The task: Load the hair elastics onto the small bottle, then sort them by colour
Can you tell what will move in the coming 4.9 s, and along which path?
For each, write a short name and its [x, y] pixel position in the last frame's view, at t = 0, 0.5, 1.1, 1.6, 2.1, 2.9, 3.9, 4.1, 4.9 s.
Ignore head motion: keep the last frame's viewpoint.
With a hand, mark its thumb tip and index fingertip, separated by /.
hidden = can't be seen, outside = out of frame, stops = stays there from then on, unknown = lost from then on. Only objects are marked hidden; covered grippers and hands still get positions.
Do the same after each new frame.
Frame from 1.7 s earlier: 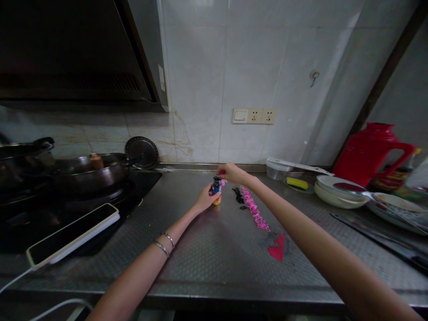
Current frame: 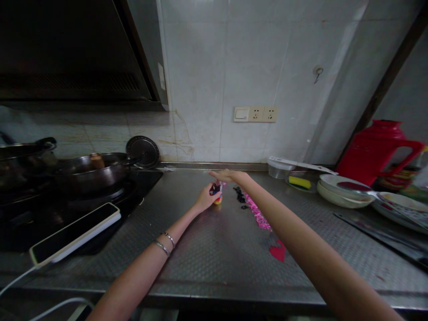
right hand: [207, 173]/[217, 186] [216, 171]/[222, 178] [217, 176]/[221, 180] [221, 178]/[219, 177] [225, 174]/[220, 174] [247, 209]/[239, 203] [245, 203]/[240, 193] [242, 203]/[240, 194] [241, 198]/[240, 197]

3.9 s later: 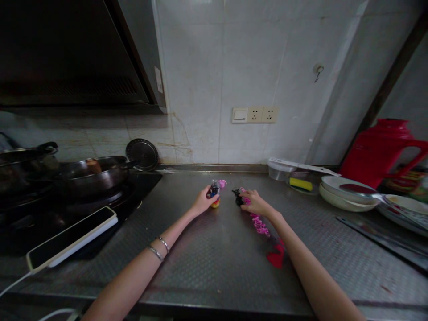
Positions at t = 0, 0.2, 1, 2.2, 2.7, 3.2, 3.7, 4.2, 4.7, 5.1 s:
bunch of black hair elastics: [239, 202] [239, 201] [239, 199] [238, 196] [237, 195] [238, 195] [235, 194] [220, 179] [217, 180] [215, 181]
right hand: [243, 207]/[239, 196] [240, 206]/[238, 197] [239, 202]/[238, 200] [238, 200]/[238, 199] [238, 199]/[237, 198] [238, 199]/[236, 196] [236, 195]/[232, 193] [223, 180]/[217, 180] [221, 180]/[211, 181] [221, 179]/[212, 177]

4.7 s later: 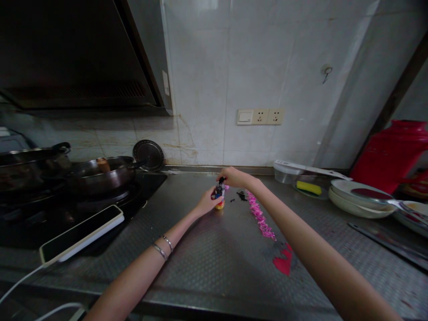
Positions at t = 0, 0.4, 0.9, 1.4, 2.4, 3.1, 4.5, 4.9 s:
single black hair elastic: [232, 201] [232, 201] [232, 201] [232, 201] [232, 202] [232, 202] [229, 189] [231, 181]
right hand: [226, 181]/[216, 182] [226, 180]/[216, 178] [221, 181]/[221, 186] [218, 178]/[220, 187] [234, 202]/[232, 204] [235, 201]/[232, 203] [235, 195]/[228, 190] [234, 183]/[230, 180]

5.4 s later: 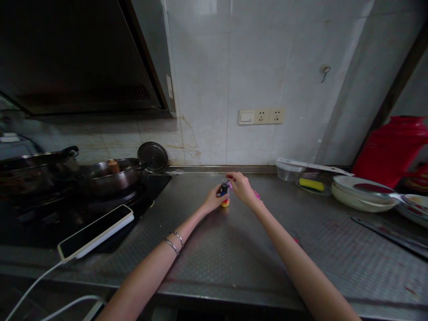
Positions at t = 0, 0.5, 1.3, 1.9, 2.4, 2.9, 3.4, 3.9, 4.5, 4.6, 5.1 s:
bunch of black hair elastics: hidden [244, 193] [245, 193] [245, 194] [244, 193] [246, 188] [240, 180] [227, 178] [225, 181] [225, 181] [225, 185]
right hand: [229, 179]/[224, 177] [247, 185]/[241, 181] [248, 195]/[243, 193] [249, 194]/[244, 194] [248, 195]/[244, 193] [249, 190]/[245, 188] [243, 182]/[239, 179] [231, 179]/[224, 178] [231, 179]/[224, 178] [231, 178]/[225, 178] [225, 177]/[227, 184]

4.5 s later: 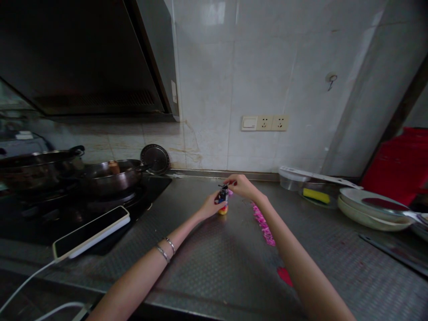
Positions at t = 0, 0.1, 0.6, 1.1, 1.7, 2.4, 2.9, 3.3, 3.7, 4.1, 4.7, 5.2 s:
bunch of black hair elastics: [223, 187] [223, 188] [223, 192] [222, 195] [223, 196] hidden hidden hidden hidden hidden hidden hidden
bunch of pink hair elastics: [270, 238] [270, 238] [270, 238] [270, 238] [270, 238] [270, 238] [270, 238] [270, 238] [273, 240] [267, 233] [265, 226] [263, 224]
right hand: [230, 186]/[223, 185] [229, 185]/[224, 185] [224, 184]/[226, 190] [220, 183]/[225, 191] [220, 184]/[225, 192] [225, 179]/[225, 186] [260, 205]/[253, 204] [283, 239]/[272, 235] [283, 247]/[271, 238] [275, 238]/[270, 235] [269, 232]/[263, 222] [265, 225]/[264, 225]

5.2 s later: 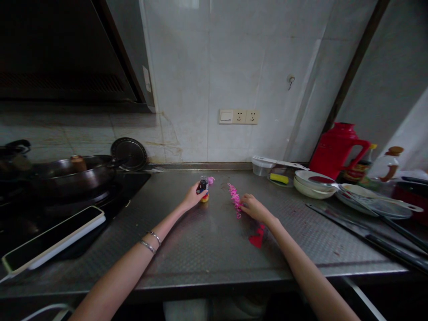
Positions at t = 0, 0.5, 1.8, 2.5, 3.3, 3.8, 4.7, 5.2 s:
bunch of pink hair elastics: [239, 206] [240, 202] hidden [204, 177] stops
single pink hair elastic: hidden hidden hidden hidden [213, 208] [213, 208] [205, 174] hidden

